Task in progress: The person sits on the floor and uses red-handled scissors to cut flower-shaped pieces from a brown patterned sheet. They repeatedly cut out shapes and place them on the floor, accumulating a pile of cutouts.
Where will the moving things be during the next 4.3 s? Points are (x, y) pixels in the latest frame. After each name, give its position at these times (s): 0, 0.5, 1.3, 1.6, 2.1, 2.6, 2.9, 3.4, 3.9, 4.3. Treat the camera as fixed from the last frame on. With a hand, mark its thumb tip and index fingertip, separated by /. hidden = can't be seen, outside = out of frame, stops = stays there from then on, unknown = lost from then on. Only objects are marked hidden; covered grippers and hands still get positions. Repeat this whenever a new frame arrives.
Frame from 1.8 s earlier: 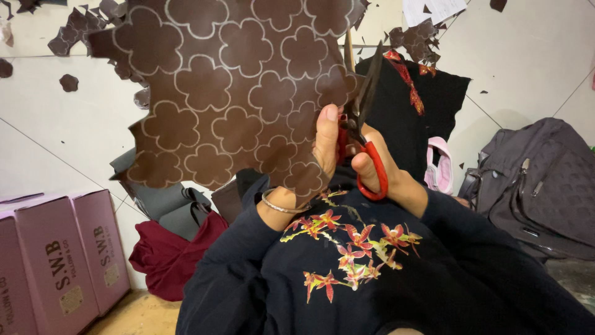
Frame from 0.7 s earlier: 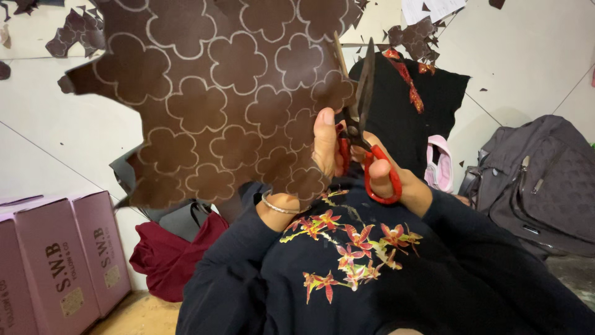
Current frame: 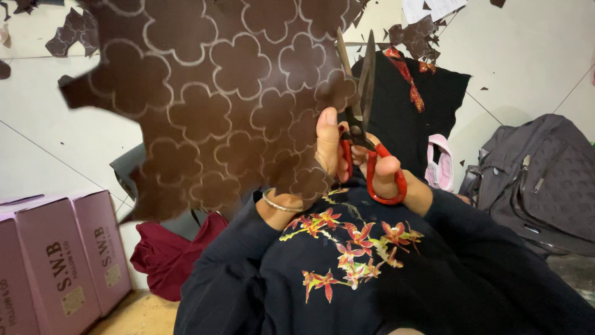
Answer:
red-handled scissors: (358, 128) (355, 129) (356, 133) (356, 130) (370, 135) (372, 146) (370, 149) (373, 154) (381, 154) (385, 155)
brown flower-patterned sheet: (228, 100) (224, 96) (223, 99) (223, 86) (209, 67) (272, 64) (279, 75) (279, 77) (293, 76) (298, 76)
left hand: (327, 116)/(358, 144) (324, 111)/(362, 133) (321, 111)/(355, 139) (315, 109)/(344, 128) (285, 102)/(312, 87) (324, 119)/(342, 132) (335, 140)/(341, 150) (339, 137)/(342, 143) (348, 154)/(352, 154) (338, 153)/(340, 151)
right hand: (389, 163)/(334, 142) (390, 169)/(336, 161) (390, 165)/(344, 167) (384, 164)/(332, 157) (390, 175)/(347, 136) (394, 186)/(349, 140) (399, 190)/(354, 159) (407, 189)/(358, 167) (420, 187)/(372, 168) (378, 176)/(381, 174)

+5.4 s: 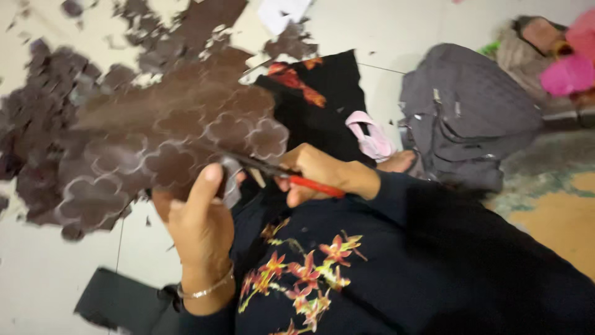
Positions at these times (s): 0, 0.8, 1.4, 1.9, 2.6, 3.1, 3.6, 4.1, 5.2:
red-handled scissors: (277, 172) (279, 177) (292, 169) (294, 169) (329, 161) (311, 168) (323, 171) (339, 167) (339, 173)
brown flower-patterned sheet: (177, 135) (169, 127) (187, 124) (185, 124) (145, 140) (185, 143) (197, 139) (193, 143) (199, 146)
left hand: (214, 171)/(190, 143) (230, 169)/(208, 158) (240, 165)/(222, 149) (239, 167)/(223, 151) (183, 169)/(162, 151) (209, 185)/(190, 151) (221, 202)/(206, 166) (213, 207)/(153, 179) (216, 215)/(187, 171)
right hand: (293, 206)/(293, 187) (304, 205)/(288, 196) (320, 187)/(299, 185) (324, 185)/(302, 180) (381, 182)/(328, 178) (346, 189)/(327, 179) (338, 217)/(331, 187) (346, 198)/(340, 179) (354, 202)/(342, 187)

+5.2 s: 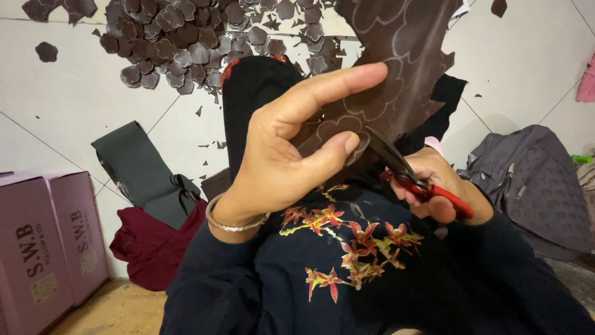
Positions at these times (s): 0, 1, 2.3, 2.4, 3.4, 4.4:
red-handled scissors: (411, 179) (406, 166) (394, 159) (392, 159) (381, 157) (387, 161)
brown flower-patterned sheet: (395, 70) (366, 47) (370, 35) (365, 35) (361, 39) (373, 43)
left hand: (349, 140)/(365, 85) (361, 129)/(352, 56) (354, 122)/(337, 49) (353, 121)/(334, 48) (347, 122)/(327, 44) (351, 132)/(340, 47)
right hand: (407, 211)/(403, 192) (458, 194)/(395, 189) (440, 189)/(372, 180) (440, 187)/(370, 178) (431, 193)/(367, 177) (396, 182)/(371, 171)

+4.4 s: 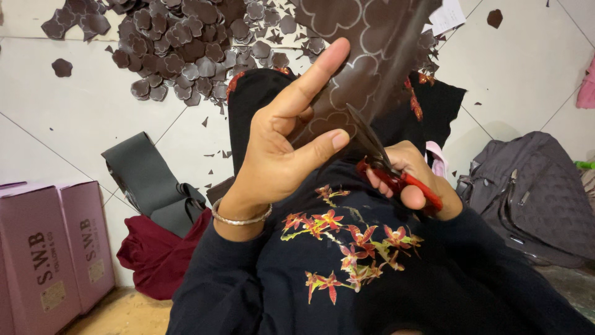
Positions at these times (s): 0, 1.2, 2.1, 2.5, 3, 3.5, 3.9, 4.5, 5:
brown flower-patterned sheet: (364, 56) (372, 55) (383, 53) (384, 55) (392, 58) (405, 72) (405, 79) (408, 78) (410, 84)
left hand: (346, 139)/(333, 60) (340, 148)/(343, 65) (347, 141)/(349, 64) (351, 140)/(351, 62) (347, 145)/(353, 74) (348, 151)/(364, 80) (354, 156)/(379, 83) (349, 156)/(374, 88) (345, 158)/(377, 90)
right hand: (394, 188)/(371, 178) (420, 199)/(381, 178) (423, 194)/(373, 172) (423, 189)/(373, 177) (406, 186)/(375, 174) (428, 195)/(394, 175) (443, 194)/(385, 177) (438, 190)/(394, 178) (437, 188)/(389, 182)

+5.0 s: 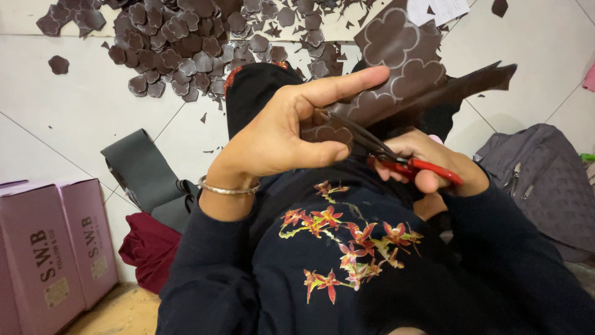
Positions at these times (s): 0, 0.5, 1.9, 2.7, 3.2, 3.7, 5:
red-handled scissors: (390, 155) (387, 153) (393, 84) (361, 105) (348, 116) (349, 118) (359, 122)
brown flower-patterned sheet: (409, 76) (402, 82) (316, 59) stops
small brown flower cutout: hidden (328, 137) (345, 108) (321, 91) (323, 95) stops
left hand: (343, 154)/(376, 84) (340, 154)/(379, 82) (335, 96)/(340, 89) (327, 97)/(320, 87) (332, 101)/(322, 90) (334, 102)/(321, 93) (328, 106)/(323, 91)
right hand: (438, 182)/(390, 177) (428, 172)/(395, 174) (362, 111)/(361, 114) (369, 140)/(341, 113) (367, 159)/(330, 132) (373, 161)/(333, 137) (389, 158)/(355, 149)

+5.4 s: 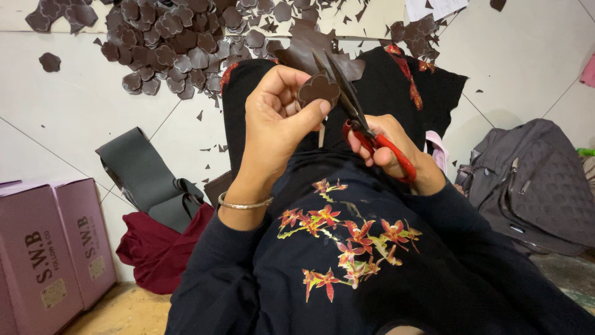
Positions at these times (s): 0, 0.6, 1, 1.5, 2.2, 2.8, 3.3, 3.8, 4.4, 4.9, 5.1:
red-handled scissors: (360, 121) (363, 118) (359, 117) (361, 117) (369, 107) (385, 93) (360, 114) (367, 113) (365, 118) stops
small brown flower cutout: (319, 92) (323, 92) (329, 97) (333, 98) (329, 100) (335, 101) (324, 99) (318, 97) (332, 95) stops
left hand: (324, 102)/(313, 85) (325, 100)/(325, 90) (331, 107)/(331, 100) (331, 108)/(333, 101) (324, 105)/(331, 99) (333, 98)/(334, 90) (333, 99)/(331, 85) (327, 96)/(332, 82) (336, 106)/(333, 96) (334, 108)/(332, 100) (333, 108)/(332, 102)
right hand: (389, 159)/(361, 150) (391, 158)/(341, 130) (391, 161)/(344, 138) (350, 132)/(346, 139) (393, 152)/(355, 133) (366, 126)/(352, 112) (378, 155)/(350, 136) (385, 153)/(355, 132) (383, 159)/(348, 130) (393, 162)/(354, 139) (394, 161)/(357, 142)

